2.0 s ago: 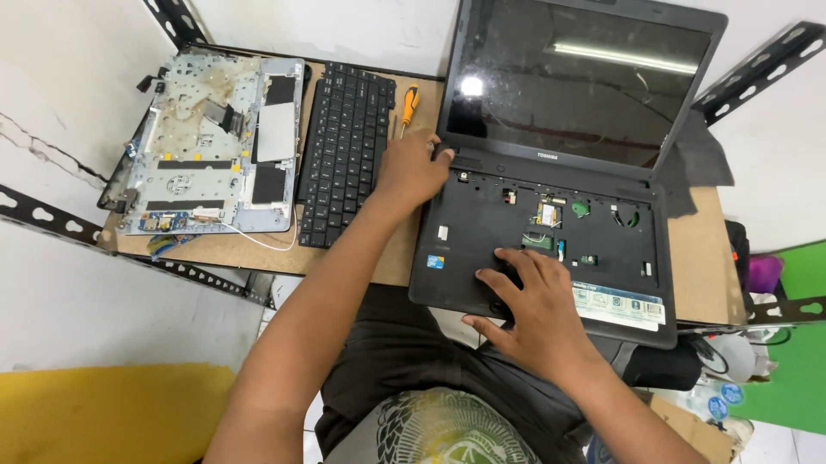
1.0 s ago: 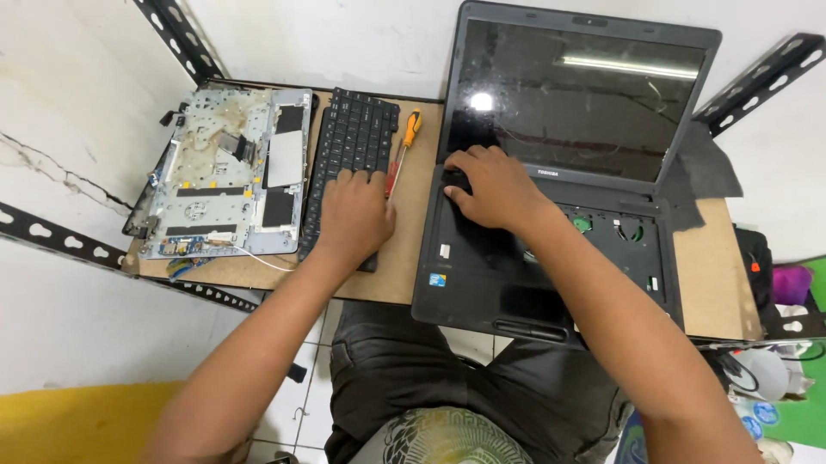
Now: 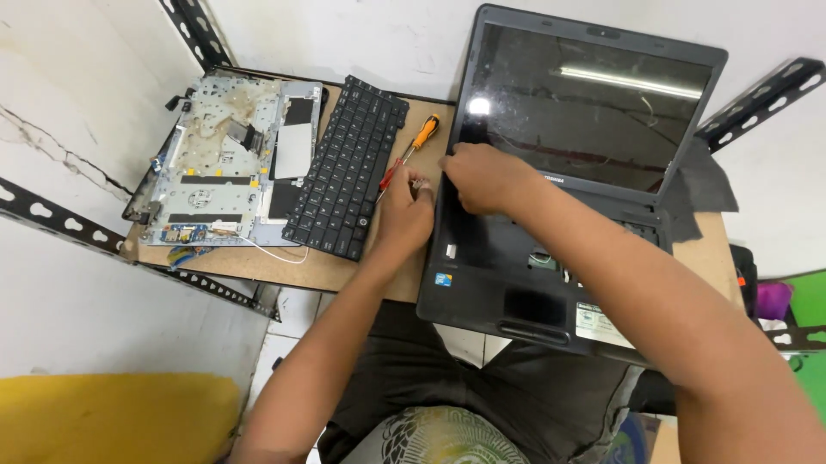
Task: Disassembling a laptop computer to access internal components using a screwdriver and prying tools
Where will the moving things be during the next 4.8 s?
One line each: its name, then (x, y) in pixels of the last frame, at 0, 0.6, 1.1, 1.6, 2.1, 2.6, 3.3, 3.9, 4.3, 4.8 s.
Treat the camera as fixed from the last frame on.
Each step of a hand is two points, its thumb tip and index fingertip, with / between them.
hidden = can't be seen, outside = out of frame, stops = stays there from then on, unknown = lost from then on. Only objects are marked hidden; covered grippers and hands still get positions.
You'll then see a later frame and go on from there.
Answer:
small metal hinge bracket: (418, 184) (424, 182) (422, 184) (418, 181) (422, 176) (430, 170) (430, 172) (431, 173) (429, 170) (435, 162)
left hand: (424, 187)/(425, 180) (425, 183)/(430, 180) (425, 180)/(430, 178) (424, 180)/(428, 177) (428, 175)/(435, 170) (429, 174)/(439, 171) (427, 172)/(436, 168) (427, 172)/(437, 173) (434, 172)/(440, 174) (434, 169)/(443, 169)
right hand: (464, 196)/(456, 172) (461, 195)/(456, 165) (458, 192)/(458, 168) (429, 163)/(447, 165) (435, 158)/(454, 159) (451, 158)/(457, 172) (444, 159)/(459, 164) (449, 156)/(456, 167) (439, 156)/(445, 160) (448, 156)/(450, 165)

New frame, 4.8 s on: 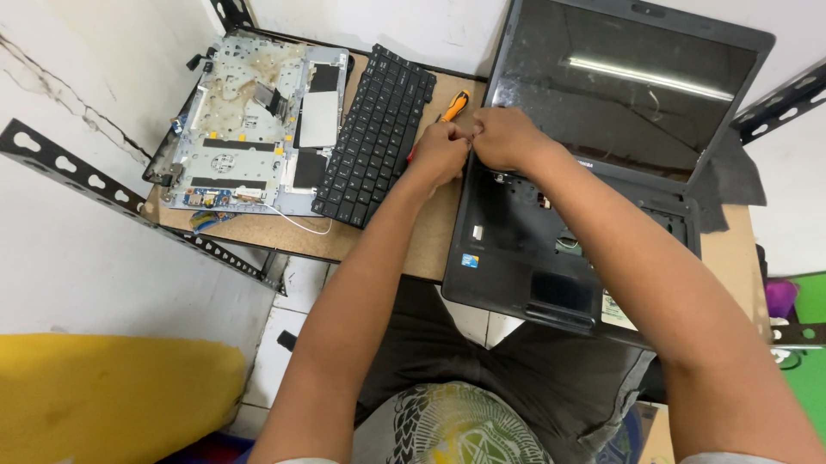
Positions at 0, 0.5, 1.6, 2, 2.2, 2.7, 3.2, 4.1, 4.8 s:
small metal hinge bracket: (465, 137) (466, 147) (460, 160) (459, 161) (459, 163) (457, 174) (456, 180) stops
left hand: (463, 144)/(472, 144) (463, 147)/(467, 147) (458, 149)/(458, 163) (460, 150)/(459, 164) (463, 151)/(460, 165) (463, 163)/(462, 177) (462, 167)/(464, 179) (463, 172)/(463, 180) (450, 173)/(457, 185)
right hand: (478, 131)/(478, 141) (485, 167)/(484, 146) (488, 167)/(483, 147) stops

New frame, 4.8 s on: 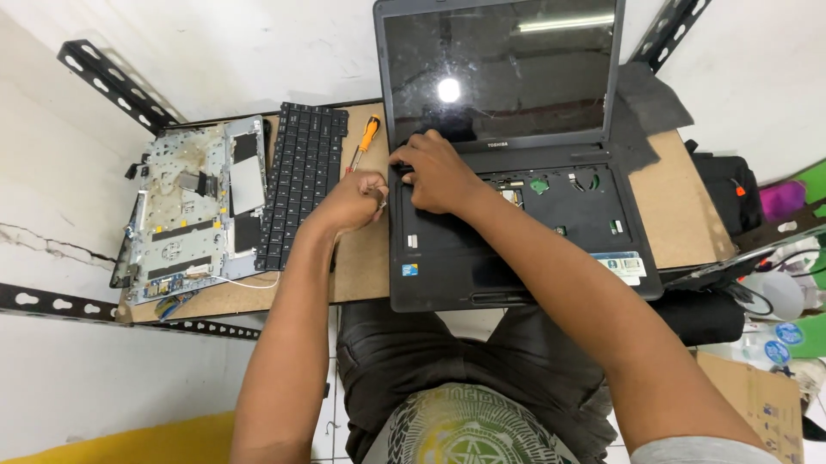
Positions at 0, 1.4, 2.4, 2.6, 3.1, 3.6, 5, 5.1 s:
left hand: (379, 195)/(388, 204) (386, 190)/(389, 185) (388, 191)/(386, 185) (388, 193)/(385, 187) (388, 194)/(385, 188) (387, 192)/(387, 184) (387, 199)/(375, 177) (380, 197)/(374, 178)
right hand: (403, 176)/(393, 165) (527, 147)/(521, 132) (635, 174)/(633, 176) (641, 174)/(639, 173) (643, 173)/(642, 173) (643, 177)/(645, 170) (362, 183)/(356, 175) (353, 190)/(346, 184)

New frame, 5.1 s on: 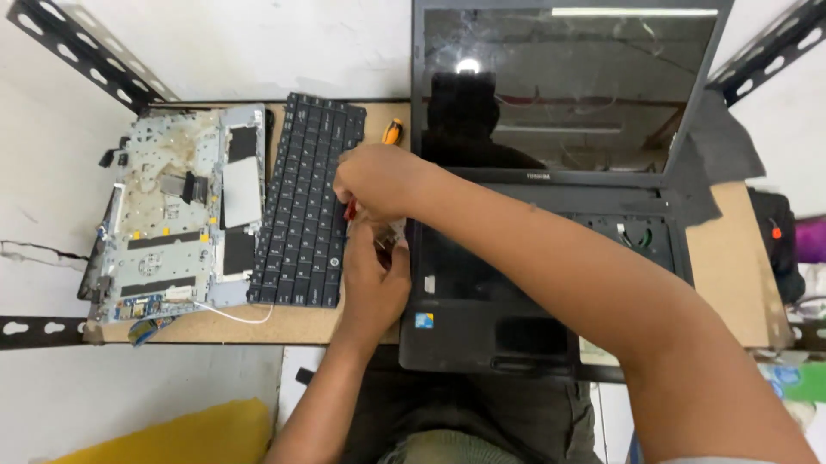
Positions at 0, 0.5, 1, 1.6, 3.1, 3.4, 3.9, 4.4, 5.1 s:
small red-handled screwdriver: (350, 209) (346, 173) (619, 168) (623, 210) (607, 359) (630, 359) (644, 381) (625, 422) (647, 450)
left hand: (396, 237)/(391, 212) (399, 241)/(398, 219) (397, 246)/(400, 223) (393, 253)/(402, 230) (500, 387)/(514, 332) (516, 388)/(530, 328) (525, 388)/(535, 336) (524, 387)/(544, 335) (517, 381)/(541, 338)
right hand: (363, 212)/(355, 203) (356, 175)/(327, 170) (617, 183)/(622, 167) (617, 220)/(612, 202) (618, 387)/(604, 354) (636, 388)/(626, 350) (660, 393)/(649, 372) (628, 406)/(635, 399) (638, 415)/(655, 421)

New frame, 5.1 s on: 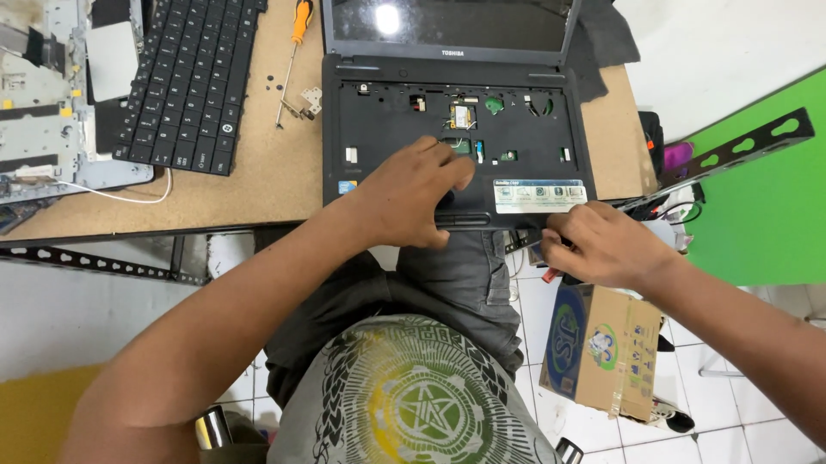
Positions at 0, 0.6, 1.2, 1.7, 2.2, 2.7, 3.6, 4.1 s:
small red-handled screwdriver: (551, 273) (561, 277) (589, 263) (594, 251) (591, 243) (596, 233) (583, 249) (571, 253)
left hand: (441, 238)/(459, 189) (523, 231)/(537, 170) (535, 226)/(564, 158) (532, 227)/(557, 164) (547, 228)/(568, 149) (544, 225)/(588, 175) (521, 231)/(551, 166) (522, 236)/(532, 169)
right hand: (543, 242)/(556, 245) (554, 243)/(559, 245) (559, 241)/(555, 248) (559, 230)/(550, 231) (555, 233)/(564, 213) (557, 234)/(569, 222) (551, 233)/(558, 228) (549, 230)/(548, 227)

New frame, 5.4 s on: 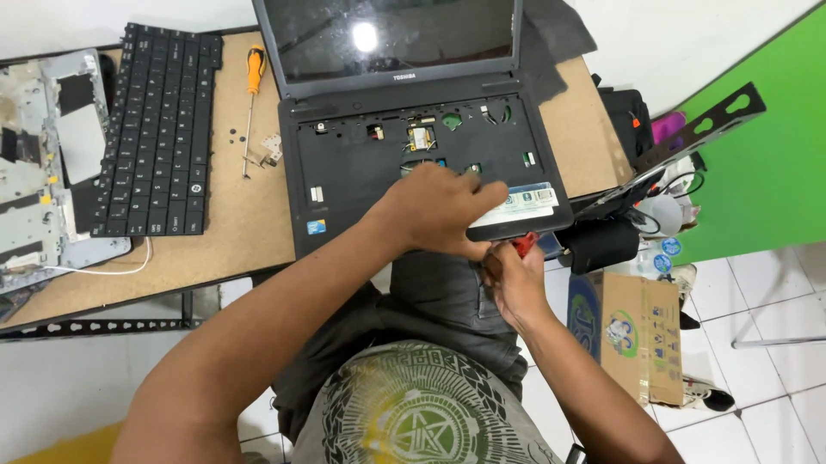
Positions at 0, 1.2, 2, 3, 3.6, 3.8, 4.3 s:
small red-handled screwdriver: (523, 244) (600, 237) (597, 204) (600, 200) (599, 195) (596, 193) (606, 193)
left hand: (485, 246)/(507, 190) (485, 243)/(470, 232) (489, 241)/(486, 221) (573, 177)/(569, 161) (576, 171)/(554, 162) (576, 177)/(555, 163) (570, 178)/(554, 164)
right hand: (490, 243)/(496, 243) (553, 229)/(568, 202) (568, 228)/(568, 214) (570, 225)/(574, 209) (569, 226)/(569, 213) (569, 226)/(571, 210) (562, 224)/(567, 211)

